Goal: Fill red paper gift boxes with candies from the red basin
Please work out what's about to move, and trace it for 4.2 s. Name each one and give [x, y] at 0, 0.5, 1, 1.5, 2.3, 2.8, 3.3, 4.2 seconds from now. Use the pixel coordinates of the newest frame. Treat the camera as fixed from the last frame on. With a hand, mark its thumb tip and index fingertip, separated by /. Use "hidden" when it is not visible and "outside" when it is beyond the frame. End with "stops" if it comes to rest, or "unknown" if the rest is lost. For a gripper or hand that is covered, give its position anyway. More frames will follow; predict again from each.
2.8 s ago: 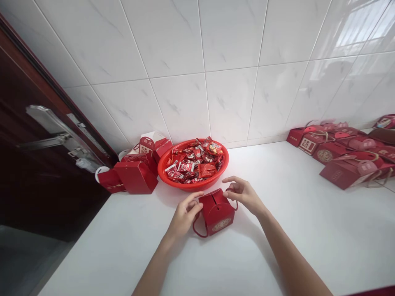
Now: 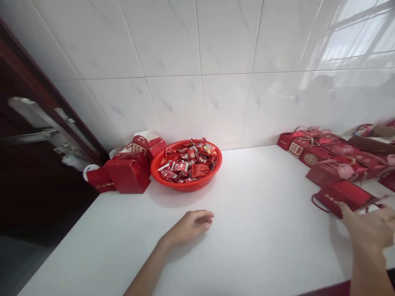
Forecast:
red gift box with oval window: [128, 175] [128, 175] [128, 175] [128, 175] [121, 182] [156, 214] [186, 207] [186, 214]
left hand: [211, 226]/[214, 219] [211, 215]/[214, 211] [215, 239]/[220, 235] [183, 204]/[187, 202] [102, 172]/[107, 170] [136, 185]/[136, 180] [172, 185]/[176, 183] [198, 161]/[200, 160]

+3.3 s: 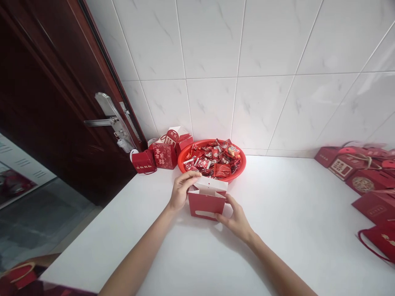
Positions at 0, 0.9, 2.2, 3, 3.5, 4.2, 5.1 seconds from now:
red gift box with oval window: [207, 201] [213, 208] stops
handful of red wrapped candies: hidden hidden [239, 190] [234, 183] [237, 188] [238, 191] [238, 192]
left hand: [197, 178]/[200, 177] [221, 160]/[224, 159] [221, 161]/[226, 160] [233, 180]/[236, 174] [214, 160]/[217, 157] [215, 171]/[215, 169] [216, 161]/[215, 157]
right hand: [217, 213]/[216, 195] [227, 196]/[223, 194] [232, 192]/[231, 192] [235, 189]/[233, 185] [240, 185]/[235, 187] [228, 194]/[235, 191] [232, 191]/[234, 190]

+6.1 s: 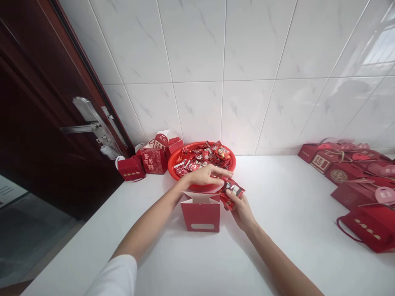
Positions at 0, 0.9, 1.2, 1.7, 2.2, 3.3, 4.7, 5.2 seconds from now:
red gift box with oval window: [201, 214] [201, 214] [201, 214] [201, 214] [201, 214] [201, 214] [213, 219] [214, 220]
handful of red wrapped candies: [231, 193] [231, 194] [231, 194] [231, 194] [231, 194] [228, 179] stops
left hand: [223, 183]/[232, 178] [191, 158]/[192, 156] [194, 155]/[197, 152] [189, 163]/[191, 160] [197, 152]/[194, 151] [215, 172]/[211, 167] [211, 206]/[218, 189] [208, 207]/[216, 191]
right hand: [226, 189]/[226, 188] [226, 190]/[225, 188] [225, 190]/[224, 187] [225, 190]/[224, 187] [225, 191]/[224, 188] [218, 179]/[218, 178] [220, 192]/[219, 173] [217, 196]/[219, 178]

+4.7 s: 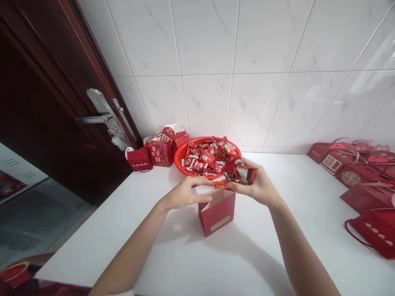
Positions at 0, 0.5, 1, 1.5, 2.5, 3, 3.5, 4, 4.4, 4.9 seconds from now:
handful of red wrapped candies: [235, 174] [235, 175] [232, 174] [232, 180] [217, 194] [215, 192] hidden hidden hidden hidden
left hand: [215, 199]/[222, 183] [212, 200]/[220, 185] [217, 204]/[225, 187] [214, 208]/[224, 184] [211, 211]/[223, 192] [209, 211]/[224, 186] [209, 210]/[224, 185] [210, 208]/[223, 183] [212, 196]/[218, 180] [207, 189]/[205, 165]
right hand: [225, 185]/[225, 167] [222, 189]/[224, 172] [220, 192]/[219, 170] [224, 174]/[223, 165] [215, 206]/[213, 195] [215, 191]/[221, 195] [214, 193]/[213, 196] [217, 199]/[217, 204] [223, 182]/[221, 170] [220, 187]/[217, 171]

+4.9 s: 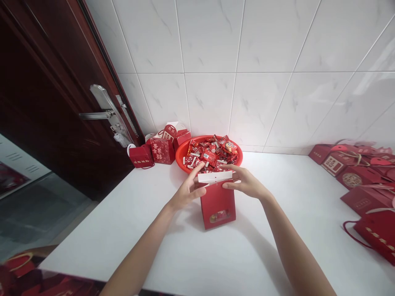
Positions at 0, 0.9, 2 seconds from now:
left hand: [208, 187]/[206, 163] [205, 183]/[205, 180] [202, 181]/[203, 171]
right hand: [221, 184]/[218, 169] [220, 175]/[213, 179] [225, 178]/[225, 183]

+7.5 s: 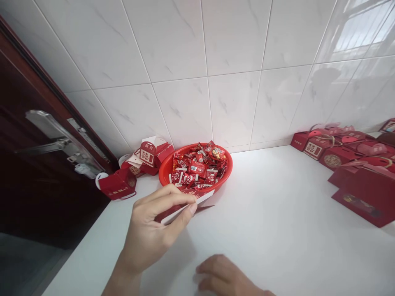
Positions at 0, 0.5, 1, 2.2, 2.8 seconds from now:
red floral gift box with gold characters: [185, 209] [206, 223] [205, 226] [203, 220] [202, 220]
left hand: [192, 204]/[198, 205] [208, 199]/[211, 199] [198, 194]/[202, 188] [216, 149]/[215, 146] [202, 159]/[204, 157]
right hand: outside/[197, 283] [216, 234]/[214, 210] [219, 239]/[214, 215] [215, 243]/[214, 211] [215, 240]/[215, 213]

